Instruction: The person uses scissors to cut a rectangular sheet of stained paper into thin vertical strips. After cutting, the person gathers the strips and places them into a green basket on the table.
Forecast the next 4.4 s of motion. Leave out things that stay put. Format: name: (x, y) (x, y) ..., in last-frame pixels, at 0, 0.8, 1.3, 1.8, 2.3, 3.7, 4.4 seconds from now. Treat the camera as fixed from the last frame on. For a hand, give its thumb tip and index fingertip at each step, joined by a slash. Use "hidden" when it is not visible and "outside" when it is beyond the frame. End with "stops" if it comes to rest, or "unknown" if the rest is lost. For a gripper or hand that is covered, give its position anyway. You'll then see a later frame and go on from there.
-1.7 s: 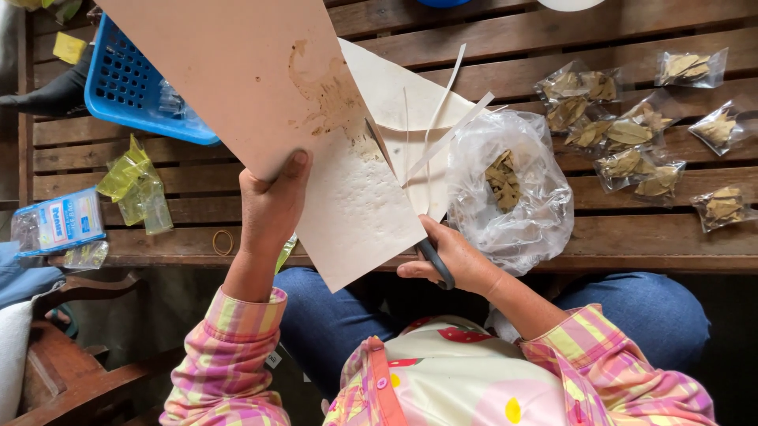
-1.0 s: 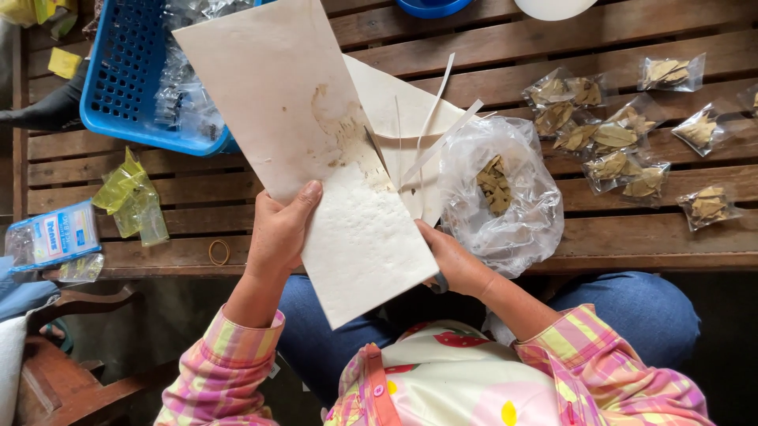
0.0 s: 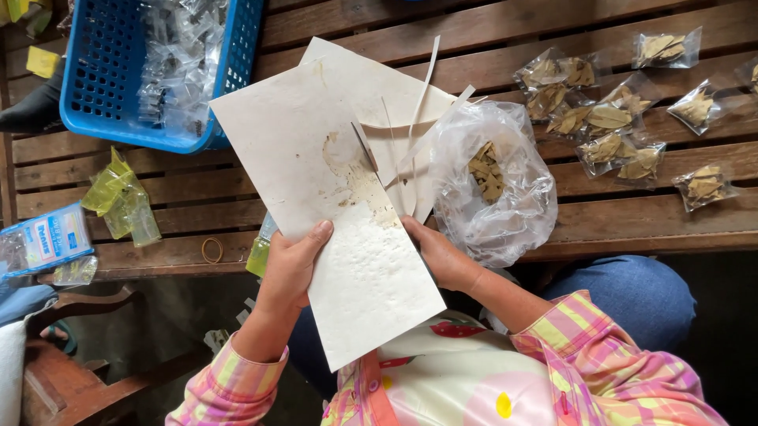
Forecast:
stained rectangular paper sheet: (329, 209) (346, 221) (359, 231) (367, 243) (351, 226) (172, 94) (180, 96)
dark-handled scissors: (372, 163) (379, 155) (391, 157) (395, 151) (409, 194) (382, 227) (383, 227)
left hand: (335, 209)/(329, 223) (355, 219)/(345, 226) (369, 226)/(360, 235) (376, 239)/(368, 250) (353, 228)/(348, 230) (190, 123)/(176, 103) (194, 116)/(194, 121)
right hand: (384, 254)/(381, 227) (386, 253)/(385, 220) (389, 244)/(388, 221) (389, 239)/(389, 211) (400, 241)/(408, 224) (382, 286)/(385, 247) (382, 283)/(386, 243)

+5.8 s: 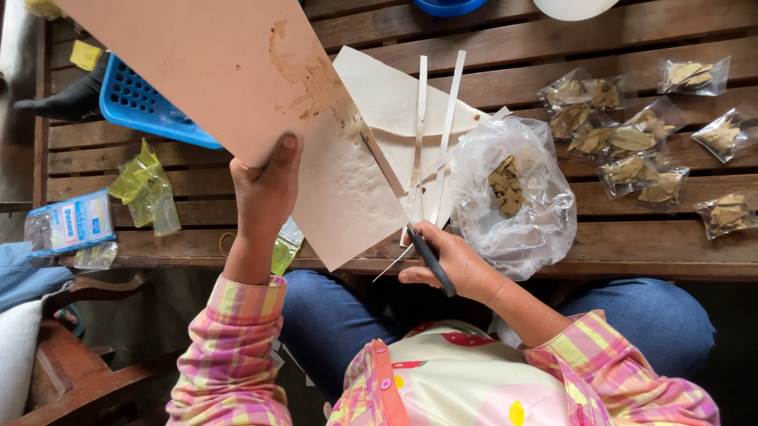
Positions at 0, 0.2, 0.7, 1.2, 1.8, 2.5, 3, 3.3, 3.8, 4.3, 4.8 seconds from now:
stained rectangular paper sheet: (267, 92) (288, 102) (315, 107) (331, 133) (353, 162) (360, 170) (359, 176) (367, 181) (361, 188) (355, 189) (358, 194)
dark-handled scissors: (409, 225) (415, 222) (417, 217) (404, 172) (411, 166) (420, 208) (418, 207) (413, 167) (406, 167) (415, 197) (413, 190)
left hand: (295, 127)/(298, 140) (320, 140)/(320, 157) (325, 145)/(323, 165) (346, 147)/(343, 160) (367, 165)/(358, 179) (351, 158)/(345, 166) (322, 152)/(330, 176) (338, 148)/(345, 163) (323, 141)/(329, 156) (325, 160)/(297, 120) (330, 170)/(310, 126)
right hand: (394, 280)/(400, 245) (399, 274)/(405, 238) (402, 271)/(408, 235) (406, 262)/(405, 232) (402, 258)/(406, 211) (409, 254)/(412, 227) (413, 257)/(414, 229) (409, 250)/(409, 221) (408, 256)/(406, 222) (406, 257)/(405, 229) (402, 262)/(403, 230)

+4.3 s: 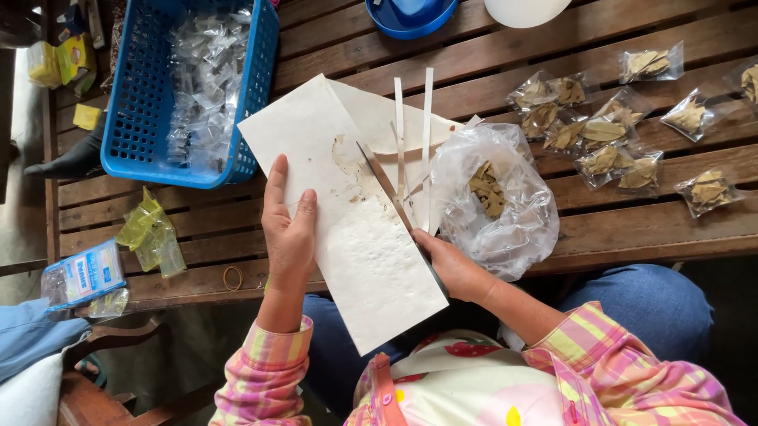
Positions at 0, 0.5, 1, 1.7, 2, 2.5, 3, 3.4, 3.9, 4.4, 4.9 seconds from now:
stained rectangular paper sheet: (340, 213) (344, 217) (347, 220) (351, 222) (357, 229) (365, 234) (373, 238) (383, 246) (391, 253) (361, 226) (326, 158)
dark-handled scissors: (400, 213) (397, 207) (398, 211) (396, 205) (394, 202) (393, 187) (395, 179) (405, 180) (404, 172) (419, 203) (433, 196)
left hand: (309, 189)/(278, 155) (315, 198)/(291, 159) (315, 198)/(295, 161) (321, 201)/(306, 164) (327, 206)/(313, 169) (336, 211)/(325, 172) (345, 215)/(334, 177) (356, 220)/(349, 181) (363, 227)/(355, 187) (333, 204)/(306, 157) (314, 183)/(312, 169)
right hand: (399, 272)/(395, 245) (394, 278)/(393, 246) (397, 275)/(399, 247) (398, 274)/(402, 252) (397, 265)/(394, 244) (399, 263)/(397, 241) (401, 246)/(398, 227) (418, 218)/(403, 228) (403, 243)/(401, 232) (409, 238)/(414, 230) (411, 243)/(422, 210)

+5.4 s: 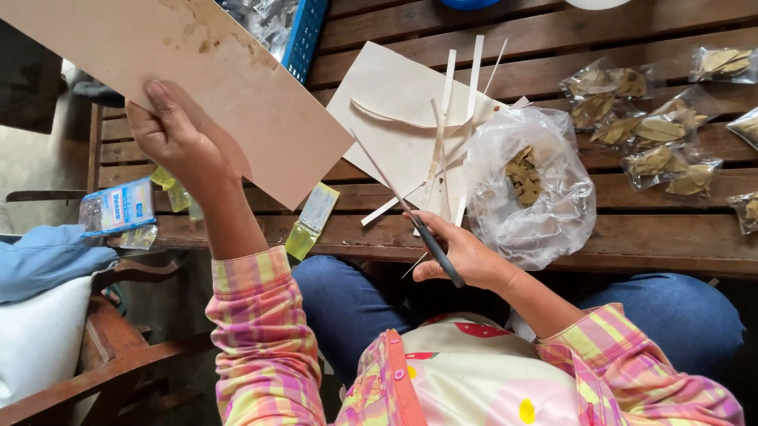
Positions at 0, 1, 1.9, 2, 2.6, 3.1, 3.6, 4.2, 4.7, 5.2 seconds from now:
stained rectangular paper sheet: (178, 65) (264, 78) (261, 81) (262, 81) (283, 86) (284, 86) (318, 98) (340, 106) (345, 111) (341, 115)
left hand: (153, 93)/(176, 111) (228, 92)/(247, 106) (227, 105)/(242, 107) (229, 107)/(241, 108) (255, 103)/(265, 97) (255, 110)/(265, 104) (287, 114)/(299, 117) (313, 123)/(318, 126) (320, 121)/(331, 119) (321, 128)/(317, 103)
right hand: (410, 276)/(404, 215) (413, 271)/(406, 215) (410, 265)/(413, 215) (411, 264)/(413, 218) (409, 267)/(408, 219) (406, 267)/(405, 226) (406, 266)/(405, 215) (407, 266)/(407, 225) (409, 252)/(410, 228) (407, 259)/(410, 231)

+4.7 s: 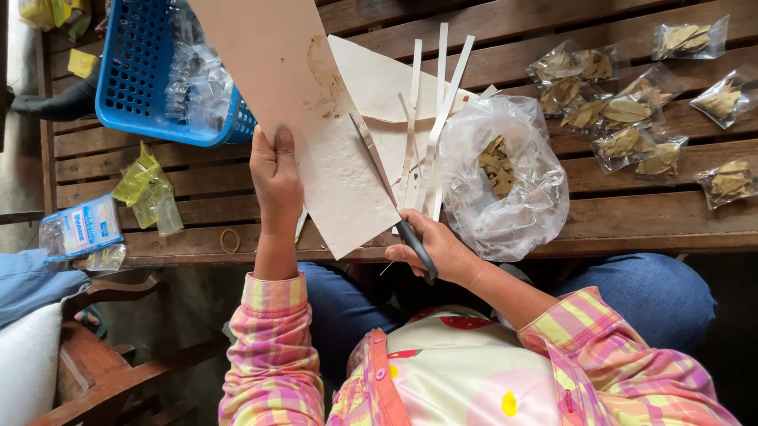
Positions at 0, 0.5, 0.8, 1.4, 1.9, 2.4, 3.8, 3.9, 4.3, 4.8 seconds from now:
stained rectangular paper sheet: (306, 112) (303, 117) (308, 126) (329, 147) (348, 169) (350, 171) (360, 204) (370, 219) (378, 224) (373, 212)
dark-handled scissors: (397, 213) (397, 213) (400, 212) (398, 195) (399, 185) (403, 196) (403, 198) (410, 189) stops
left hand: (280, 125)/(292, 122) (283, 131)/(276, 105) (290, 141)/(286, 117) (305, 151)/(307, 135) (327, 170)/(330, 158) (330, 171)/(333, 159) (350, 204)/(354, 192) (359, 215)/(362, 202) (364, 219)/(370, 206) (357, 212)/(358, 188)
right hand: (387, 253)/(388, 226) (385, 260)/(387, 230) (383, 263)/(385, 228) (394, 253)/(391, 227) (393, 247)/(391, 214) (394, 247)/(393, 218) (393, 235)/(396, 222) (403, 229)/(402, 210) (404, 235)/(400, 211) (404, 217)/(409, 208)

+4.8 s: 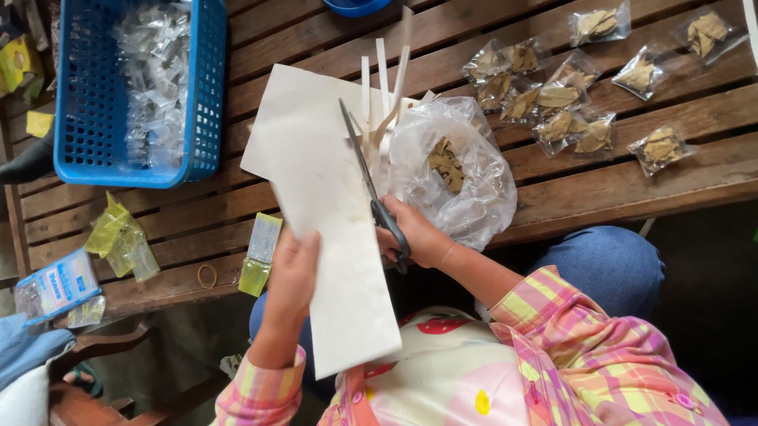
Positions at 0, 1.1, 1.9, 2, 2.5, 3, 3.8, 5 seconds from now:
stained rectangular paper sheet: (332, 231) (240, 139) (273, 157) stops
dark-handled scissors: (374, 199) (368, 191) (466, 109) (476, 111) (462, 120) (371, 161) (342, 203) (351, 231)
bunch of thin paper strips: (381, 128) (381, 128) (381, 140) (383, 143) (371, 140) (258, 143) (239, 149) (245, 164)
left hand: (316, 232)/(316, 209) (230, 148)/(223, 163) (401, 174)/(359, 129) (407, 187)/(360, 135) (369, 157)/(360, 138) (266, 152)/(240, 127) (251, 169)/(234, 148) (267, 164)/(254, 145)
right hand: (367, 230)/(372, 220) (370, 242)/(381, 200) (513, 179)/(496, 110) (519, 178)/(502, 110) (511, 180)/(493, 118) (402, 220)/(388, 164) (337, 209)/(353, 192) (282, 196)/(282, 186)

